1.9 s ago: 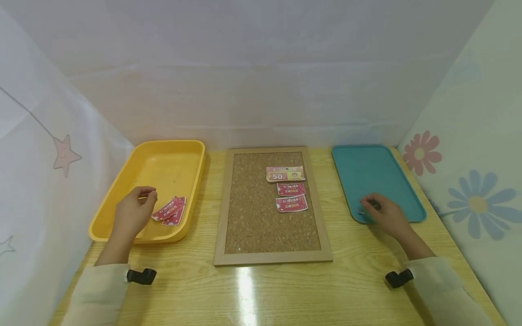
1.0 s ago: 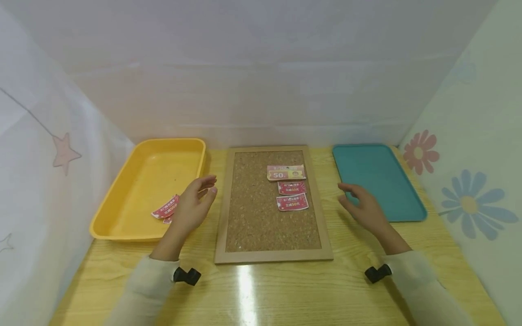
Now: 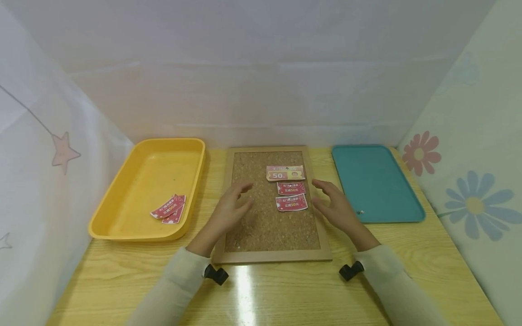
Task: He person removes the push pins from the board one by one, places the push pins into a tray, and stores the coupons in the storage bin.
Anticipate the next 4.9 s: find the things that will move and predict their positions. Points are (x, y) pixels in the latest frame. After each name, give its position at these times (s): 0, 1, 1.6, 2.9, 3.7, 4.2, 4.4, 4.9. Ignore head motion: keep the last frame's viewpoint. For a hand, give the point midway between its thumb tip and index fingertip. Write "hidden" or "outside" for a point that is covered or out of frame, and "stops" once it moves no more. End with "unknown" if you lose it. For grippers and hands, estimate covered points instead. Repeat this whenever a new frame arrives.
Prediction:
left hand: (246, 191) (260, 193) (266, 191) (272, 195) stops
right hand: (305, 190) (291, 188) (288, 187) (284, 198) stops

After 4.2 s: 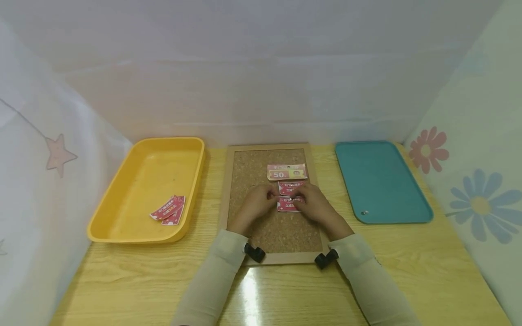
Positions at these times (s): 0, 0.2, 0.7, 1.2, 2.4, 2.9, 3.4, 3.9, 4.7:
red coupon: (288, 205) (288, 205) (288, 205) (288, 205) (289, 206) (290, 206) (290, 204) (283, 202) (249, 191)
metal push pin: (291, 199) (291, 199) (291, 200) (291, 200) (292, 200) (293, 199) (302, 194) (316, 194) (344, 199)
left hand: (271, 198) (271, 198) (271, 198) (271, 198) (271, 198) (272, 198) (270, 196) (262, 196) (226, 187)
right hand: (286, 200) (286, 200) (285, 199) (286, 200) (287, 200) (288, 199) (297, 194) (312, 195) (340, 200)

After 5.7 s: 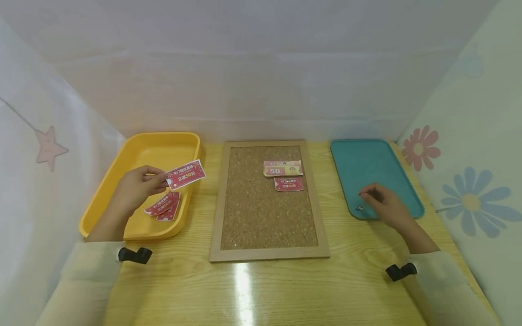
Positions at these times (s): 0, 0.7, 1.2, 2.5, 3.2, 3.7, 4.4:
red coupon: (185, 175) (160, 183) (162, 193) (161, 202) stops
metal push pin: (360, 194) (362, 200) (361, 203) (359, 205) hidden hidden hidden
left hand: (158, 175) (134, 187) (136, 194) (131, 196) (158, 186) (200, 184) (245, 179)
right hand: (354, 195) (358, 200) (356, 202) (354, 201) (334, 197) (318, 193) (302, 183)

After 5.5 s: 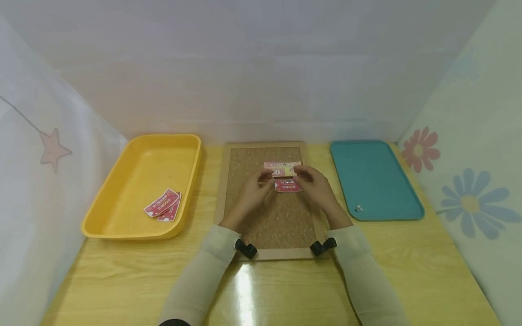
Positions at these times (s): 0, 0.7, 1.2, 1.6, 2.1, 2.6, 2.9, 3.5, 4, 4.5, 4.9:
right hand: (288, 172) (284, 177) (283, 180) stops

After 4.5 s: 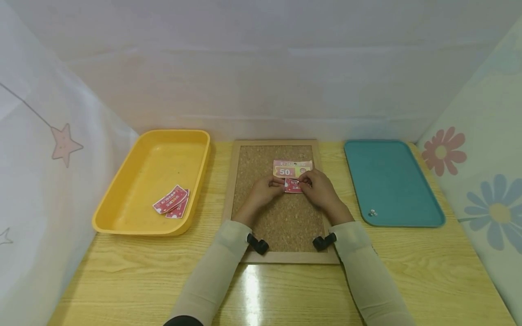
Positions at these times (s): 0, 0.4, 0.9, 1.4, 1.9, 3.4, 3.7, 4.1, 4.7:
red coupon: (294, 186) (294, 186) (294, 186) (294, 186) (294, 186) (294, 186) (295, 186) (297, 184) (265, 178)
metal push pin: (299, 182) (298, 181) (298, 181) (298, 181) (299, 180) (298, 179) (300, 179) (315, 176) (356, 182)
left hand: (278, 186) (278, 186) (278, 186) (278, 185) (277, 185) (278, 184) (278, 184) (274, 184) (242, 177)
right hand: (293, 182) (293, 182) (293, 182) (293, 182) (295, 180) (294, 182) (296, 180) (312, 177) (352, 182)

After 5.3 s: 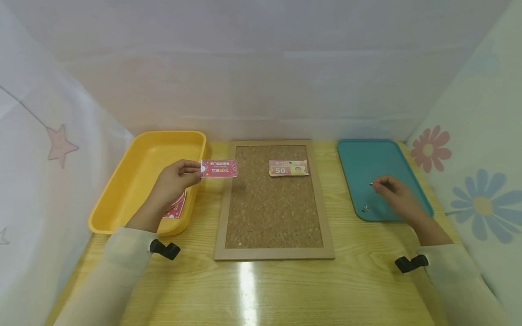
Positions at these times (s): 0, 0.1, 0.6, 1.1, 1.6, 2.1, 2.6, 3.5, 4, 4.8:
red coupon: (219, 168) (211, 168) (174, 172) (164, 185) (163, 192) (163, 195) (162, 202) stops
metal push pin: (371, 184) (374, 184) (381, 189) (378, 194) (369, 203) (370, 204) (369, 207) hidden hidden hidden
left hand: (195, 170) (186, 169) (148, 174) (137, 187) (136, 194) (136, 195) (132, 193) (187, 174) (220, 170) (249, 169)
right hand: (367, 185) (370, 185) (378, 190) (374, 195) (366, 202) (366, 203) (365, 204) (348, 188) (331, 182) (313, 171)

